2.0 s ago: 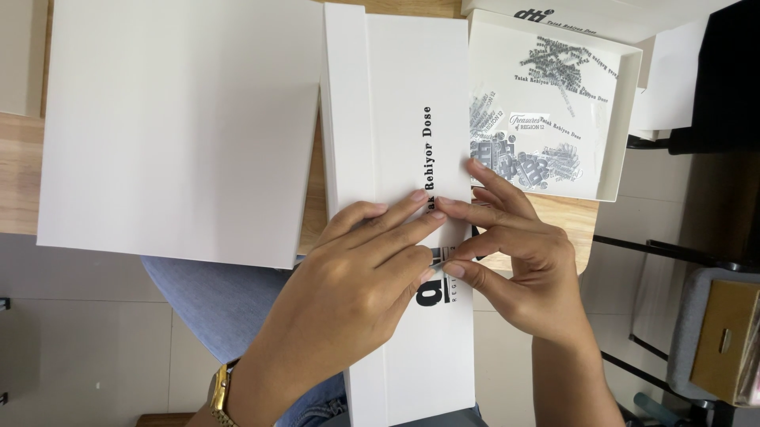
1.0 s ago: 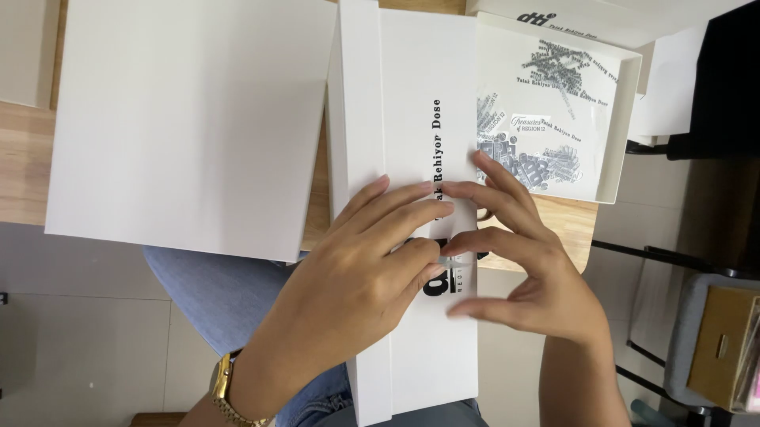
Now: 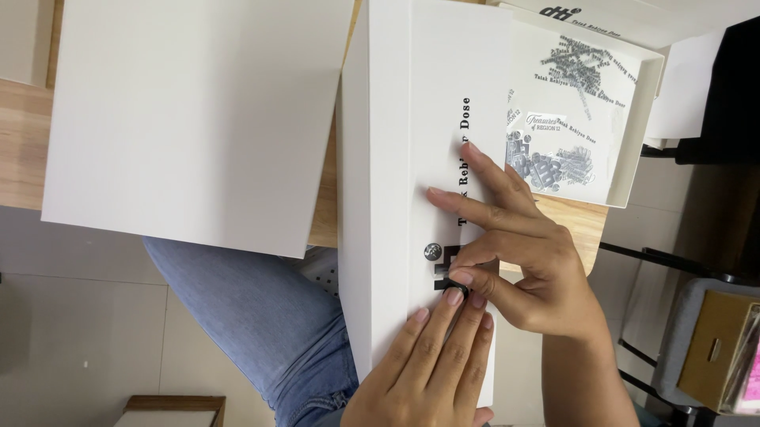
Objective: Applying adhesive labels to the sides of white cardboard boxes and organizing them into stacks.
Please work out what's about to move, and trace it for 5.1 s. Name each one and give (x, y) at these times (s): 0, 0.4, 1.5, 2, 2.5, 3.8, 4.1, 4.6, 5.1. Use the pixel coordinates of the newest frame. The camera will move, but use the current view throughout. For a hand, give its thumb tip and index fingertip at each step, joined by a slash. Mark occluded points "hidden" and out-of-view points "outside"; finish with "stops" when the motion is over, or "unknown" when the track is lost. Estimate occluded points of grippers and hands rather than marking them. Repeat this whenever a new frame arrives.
left hand: (506, 392)/(487, 314) (494, 388)/(488, 314) (506, 367)/(454, 283) (483, 384)/(432, 287) (506, 374)/(458, 288) (494, 374)/(464, 287) stops

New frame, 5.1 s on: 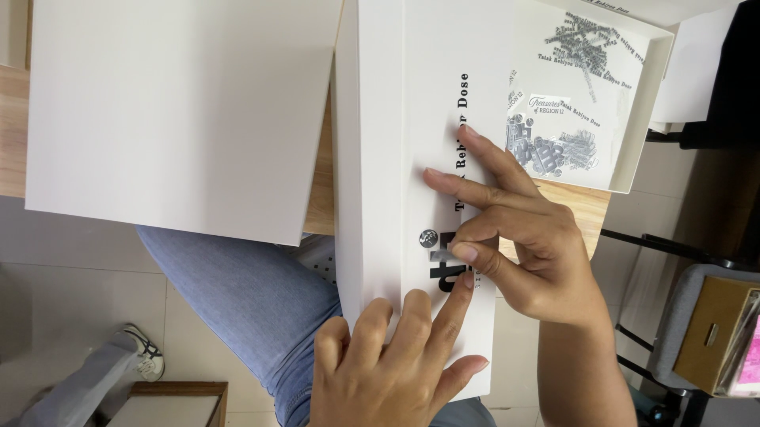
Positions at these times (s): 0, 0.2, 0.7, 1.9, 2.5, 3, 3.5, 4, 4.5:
white cardboard box with lid and black lettering: (419, 190) (419, 189) (420, 189) (437, 189) stops
clear label transfer film: (443, 254) (443, 254) (446, 252) (485, 246) (484, 239) stops
left hand: (488, 361)/(461, 276) (487, 359)/(461, 276) (487, 359)/(465, 275) (475, 238)/(456, 250) (453, 221)/(461, 245) (450, 222)/(464, 245) (457, 222)/(465, 240) stops
right hand: (458, 243)/(453, 256) (460, 242)/(455, 259) (461, 239)/(457, 257) (494, 243)/(486, 249) (492, 238)/(487, 246) stops

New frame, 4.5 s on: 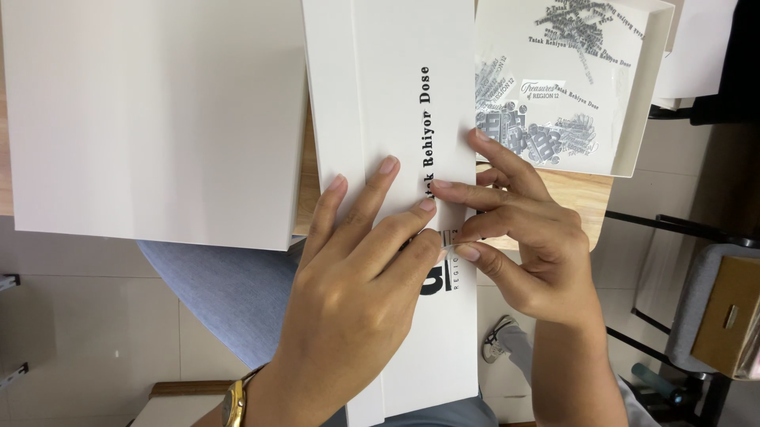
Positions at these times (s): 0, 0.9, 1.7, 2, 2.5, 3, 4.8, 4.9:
white cardboard box with lid and black lettering: (398, 193) (397, 193) (397, 193) (397, 193) (398, 194) (397, 195) (364, 267) (361, 268)
clear label transfer film: (449, 247) (449, 246) (449, 244) (449, 244) (448, 243) (448, 242) (446, 277) (448, 283)
left hand: (418, 234)/(428, 250) (417, 233)/(428, 252) (430, 235)/(429, 246) (428, 233)/(431, 242) (420, 231)/(430, 244) (423, 232)/(431, 243) (431, 278)/(425, 280) (431, 283)/(425, 286)

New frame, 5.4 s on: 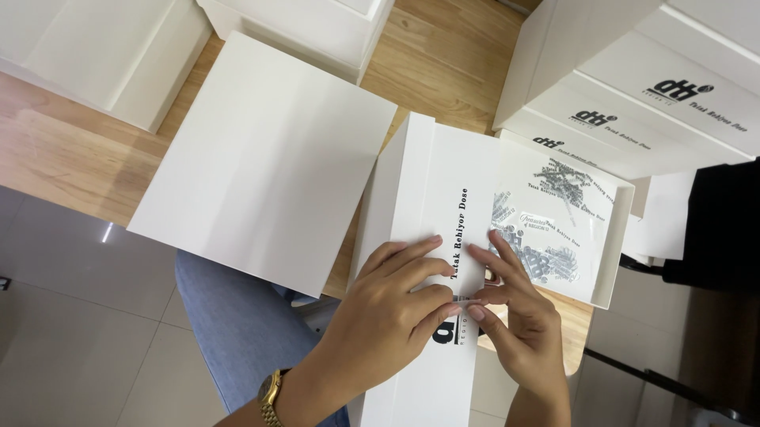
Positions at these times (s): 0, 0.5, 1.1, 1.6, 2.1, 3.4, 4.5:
white cardboard box with lid and black lettering: (422, 273) (422, 267) (424, 264) (427, 263) (430, 265) stops
left hand: (456, 298)/(439, 308) (449, 288)/(438, 300) (449, 284)/(443, 295) (452, 285)/(446, 299) (453, 287)/(447, 298) (453, 284)/(449, 294) (459, 282)/(452, 290)
right hand: (469, 305)/(466, 310) (467, 301)/(465, 302) (468, 296)/(465, 294) (471, 295)/(466, 295) (472, 297)/(468, 297) stops

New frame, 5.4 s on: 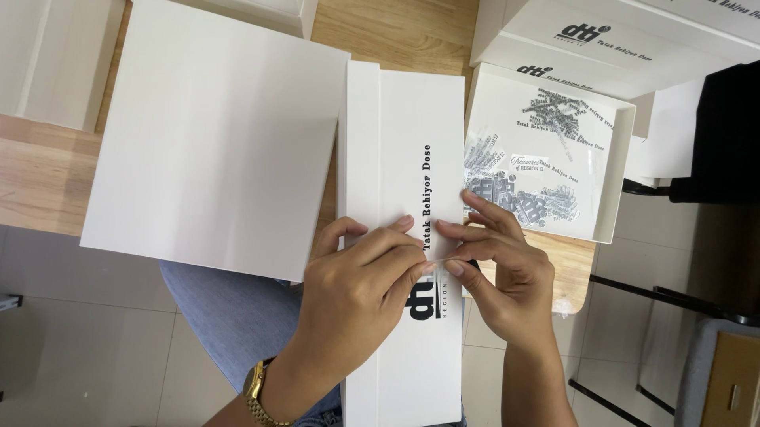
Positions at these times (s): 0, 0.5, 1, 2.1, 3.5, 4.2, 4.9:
white cardboard box with lid and black lettering: (401, 238) (402, 237) (402, 236) (402, 235) (402, 254) stops
clear label transfer film: (439, 262) (440, 260) (439, 259) (438, 257) (447, 288) (448, 284) (450, 283)
left hand: (426, 251)/(421, 265) (425, 247)/(419, 266) (426, 247)/(420, 263) (424, 246)/(420, 260) (421, 274)/(421, 283) stops
right hand: (449, 260)/(447, 264) (449, 258)/(447, 260) (447, 256)/(447, 260) (447, 254)/(446, 259) (423, 345)/(421, 310) (404, 354)/(413, 304) (431, 349)/(438, 300)

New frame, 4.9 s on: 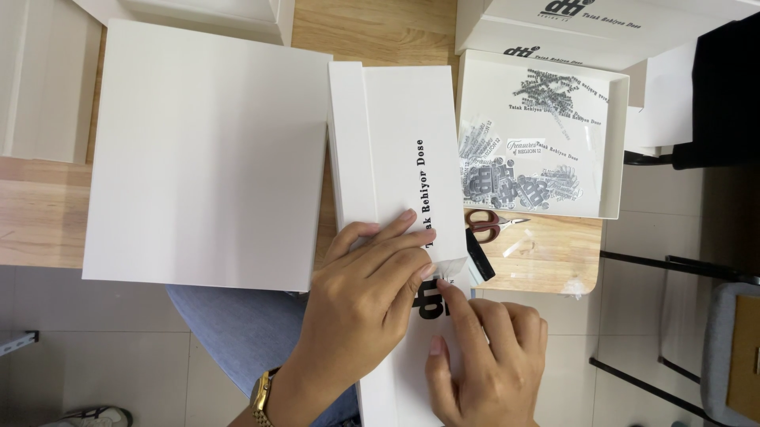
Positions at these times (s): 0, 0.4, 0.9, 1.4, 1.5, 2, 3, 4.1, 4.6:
clear label transfer film: (450, 268) (441, 267) (438, 259) (438, 258) (438, 258) (438, 264) (442, 262) (435, 253) (436, 250)
left hand: (419, 257)/(425, 270) (415, 259)/(420, 267) (411, 255)/(416, 261) (412, 254)/(417, 264) (412, 256)/(418, 262) (408, 255)/(419, 264) (413, 256)/(418, 271) (415, 253)/(416, 251) (409, 248)/(417, 252)
right hand: (439, 338)/(442, 288) (462, 287)/(462, 252) (444, 261)/(442, 265) (445, 261)/(441, 265) (446, 260)/(441, 265) (453, 289)/(463, 247) (441, 320)/(428, 286) (444, 251)/(446, 256) (444, 248)/(443, 254)

